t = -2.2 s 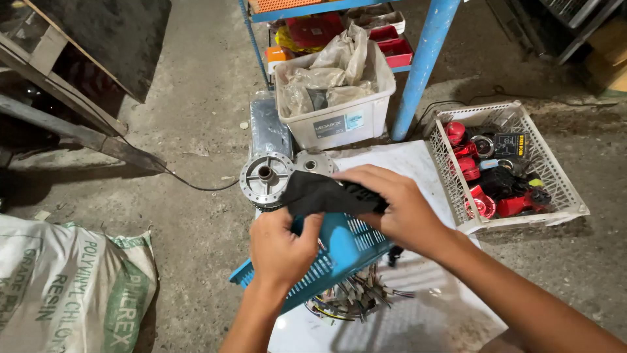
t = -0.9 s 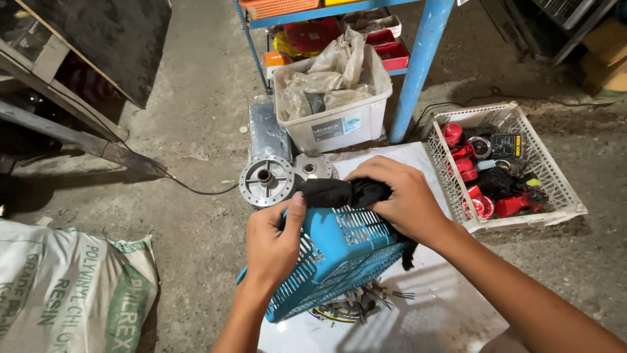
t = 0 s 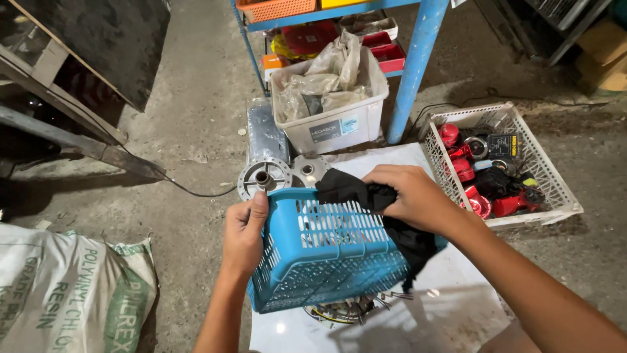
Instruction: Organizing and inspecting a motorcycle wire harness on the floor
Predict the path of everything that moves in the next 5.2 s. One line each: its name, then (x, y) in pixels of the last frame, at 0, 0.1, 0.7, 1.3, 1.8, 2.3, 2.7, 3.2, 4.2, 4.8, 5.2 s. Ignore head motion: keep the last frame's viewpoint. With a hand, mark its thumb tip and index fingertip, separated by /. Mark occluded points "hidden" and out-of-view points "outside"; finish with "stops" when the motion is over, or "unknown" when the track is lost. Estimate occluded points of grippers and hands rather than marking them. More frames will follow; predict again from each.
blue plastic basket: (333, 247) (338, 245) (360, 240) (341, 247) (345, 244) (347, 236) (354, 252) (353, 266) (341, 250) (328, 259) (315, 281)
black cloth rag: (377, 206) (382, 208) (363, 223) (355, 218) (366, 216) (397, 242) (416, 261) (404, 266) (410, 248) (384, 250) (378, 262)
left hand: (260, 195)/(258, 233) (259, 188)/(273, 216) (327, 215)/(318, 216) (318, 210)/(296, 219) (332, 211)/(304, 220) (304, 211)/(297, 229) (306, 211)/(298, 235) (317, 217)/(305, 243) (298, 210)/(290, 238) (331, 231)/(333, 227) (325, 232)/(325, 234)
right hand: (375, 212)/(365, 188) (373, 212)/(363, 188) (364, 215)/(351, 204) (368, 231)/(340, 199) (346, 207)/(344, 198) (360, 209)/(364, 200) (350, 213)/(359, 210) (340, 228)/(347, 221) (368, 207)/(370, 203) (343, 224)/(355, 219) (347, 247)/(346, 223)

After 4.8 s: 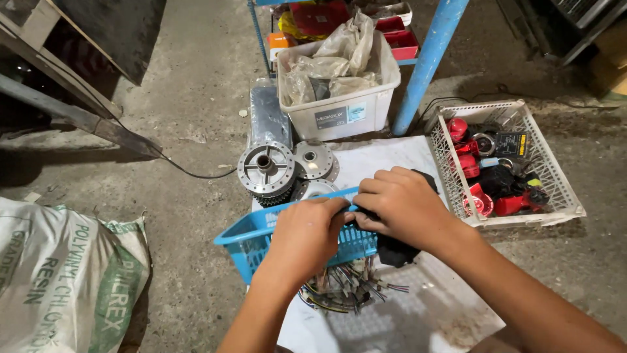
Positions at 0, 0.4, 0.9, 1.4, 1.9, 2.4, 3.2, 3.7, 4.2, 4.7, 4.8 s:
blue plastic basket: (338, 245) (323, 266) (324, 267) (325, 264) (318, 245) (320, 253) (297, 264) (297, 259) (327, 245) (333, 248) (333, 248)
black cloth rag: (395, 240) (388, 251) (401, 251) (397, 255) (409, 221) (405, 239) (409, 229) (404, 223) (408, 225) (396, 237) (404, 242)
left hand: (343, 218)/(345, 213) (336, 218)/(335, 220) (337, 219)/(335, 223) (333, 218)/(336, 222) (312, 207)/(316, 211) (313, 212)/(315, 225) (335, 209)/(320, 222) (325, 209)/(316, 223) (327, 194)/(321, 197) (319, 176)/(313, 223) (306, 172)/(307, 218)
right hand: (355, 211)/(367, 208) (358, 235)/(358, 211) (372, 225)/(369, 209) (367, 225)/(370, 212) (393, 194)/(388, 184) (369, 216)/(372, 200) (391, 206)/(383, 191) (389, 211)/(373, 194) (376, 208)/(372, 188) (369, 221)/(361, 200) (373, 219)/(363, 200)

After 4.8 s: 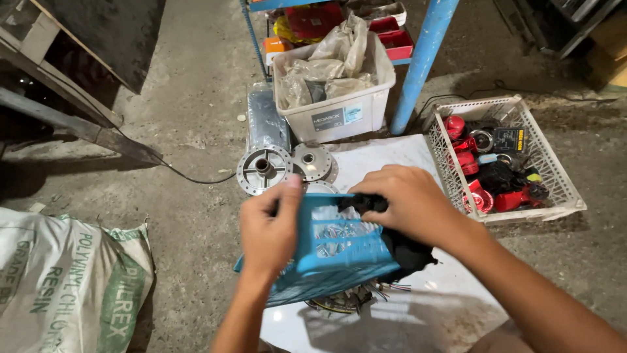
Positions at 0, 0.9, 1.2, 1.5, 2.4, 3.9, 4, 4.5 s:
blue plastic basket: (328, 250) (325, 229) (329, 245) (319, 260) (344, 239) (359, 233) (354, 241) (334, 253)
black cloth rag: (400, 240) (414, 209) (378, 224) (387, 231) (377, 201) (367, 213) (367, 219) (368, 213)
left hand: (297, 175)/(300, 221) (251, 177)/(259, 195) (341, 195)/(332, 227) (331, 190)/(317, 239) (278, 180)/(272, 229) (346, 197)/(337, 208) (351, 203)/(340, 217) (318, 191)/(303, 224)
right hand: (368, 219)/(358, 199) (398, 201)/(383, 179) (366, 218)/(355, 204) (373, 223)/(355, 208) (367, 213)/(356, 195) (372, 223)/(373, 210) (368, 228)/(372, 216) (372, 219)/(375, 211)

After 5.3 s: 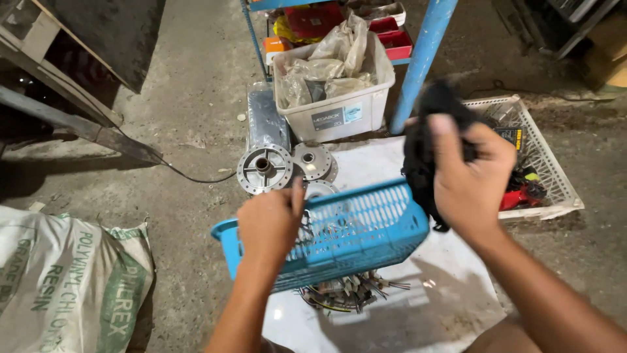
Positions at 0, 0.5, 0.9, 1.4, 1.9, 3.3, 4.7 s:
blue plastic basket: (328, 235) (341, 240) (331, 209) (333, 126) (343, 117) (389, 207) (410, 218)
black cloth rag: (433, 147) (390, 220) (404, 236) (350, 168) (373, 200) (360, 188) (407, 189)
left hand: (299, 182)/(288, 213) (322, 183)/(312, 215) (298, 169)/(296, 172) (320, 172)/(318, 171) (328, 199)/(313, 177) (305, 185)/(304, 185) (399, 231)/(353, 177)
right hand: (438, 122)/(426, 136) (347, 210)/(353, 189) (352, 224)/(372, 203) (366, 203)/(361, 178) (384, 190)/(375, 167) (386, 157)/(381, 143) (407, 153)/(387, 158)

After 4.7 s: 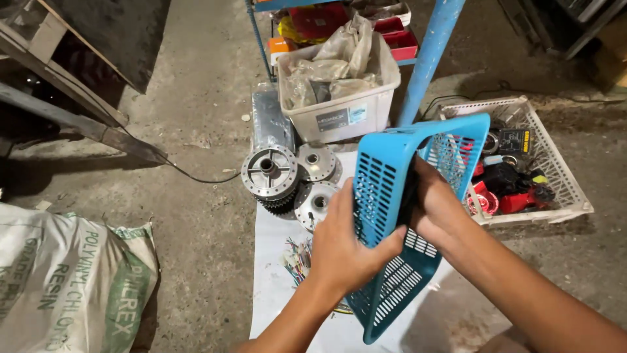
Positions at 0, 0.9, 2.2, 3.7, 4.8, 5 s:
blue plastic basket: (411, 221) (400, 208) (397, 240) (306, 140) (365, 178) (369, 184)
black cloth rag: (409, 191) (400, 174) (428, 130) (358, 194) (333, 224) (350, 240)
left hand: (400, 233)/(354, 179) (383, 233)/(344, 177) (342, 244)/(339, 212) (271, 222)/(257, 217) (306, 233)/(300, 226) (302, 227)/(295, 216)
right hand: (410, 155)/(389, 160) (396, 158)/(391, 148) (426, 138)/(433, 101) (384, 200)/(371, 168) (346, 238)/(318, 208) (378, 258)/(336, 217)

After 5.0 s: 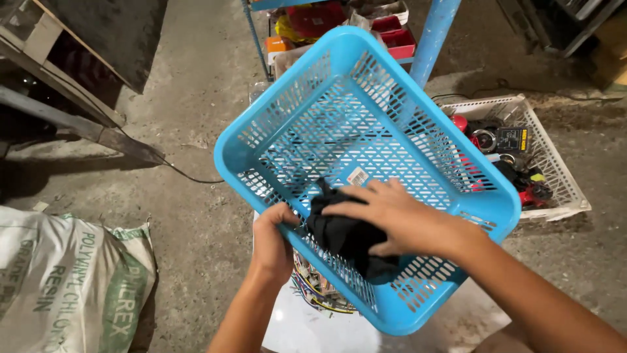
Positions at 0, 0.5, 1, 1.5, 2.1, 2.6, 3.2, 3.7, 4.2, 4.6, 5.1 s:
blue plastic basket: (365, 176) (344, 173) (421, 218) (432, 217) (367, 175) (397, 207) (392, 207) (360, 158) (404, 183) (408, 195) (401, 201)
black cloth rag: (348, 233) (349, 240) (371, 159) (336, 184) (332, 213) (348, 220) (321, 193) (385, 228) (403, 241) (401, 241) (397, 242)
left hand: (299, 222)/(292, 211) (273, 212)/(271, 209) (360, 248)/(356, 216) (357, 255)/(358, 262) (299, 227)/(300, 229) (328, 237)/(330, 222) (326, 232)/(332, 218) (315, 173)/(307, 181) (355, 188)/(350, 192) (371, 184)/(361, 193) (366, 185)/(356, 197)
right hand: (375, 251)/(333, 211) (383, 255)/(336, 227) (374, 173)/(382, 145) (366, 213)/(340, 189) (348, 258)/(329, 212) (351, 206)/(342, 190) (323, 216)/(310, 180) (403, 229)/(372, 202) (411, 244)/(401, 219) (409, 245)/(404, 225) (408, 249)/(405, 231)

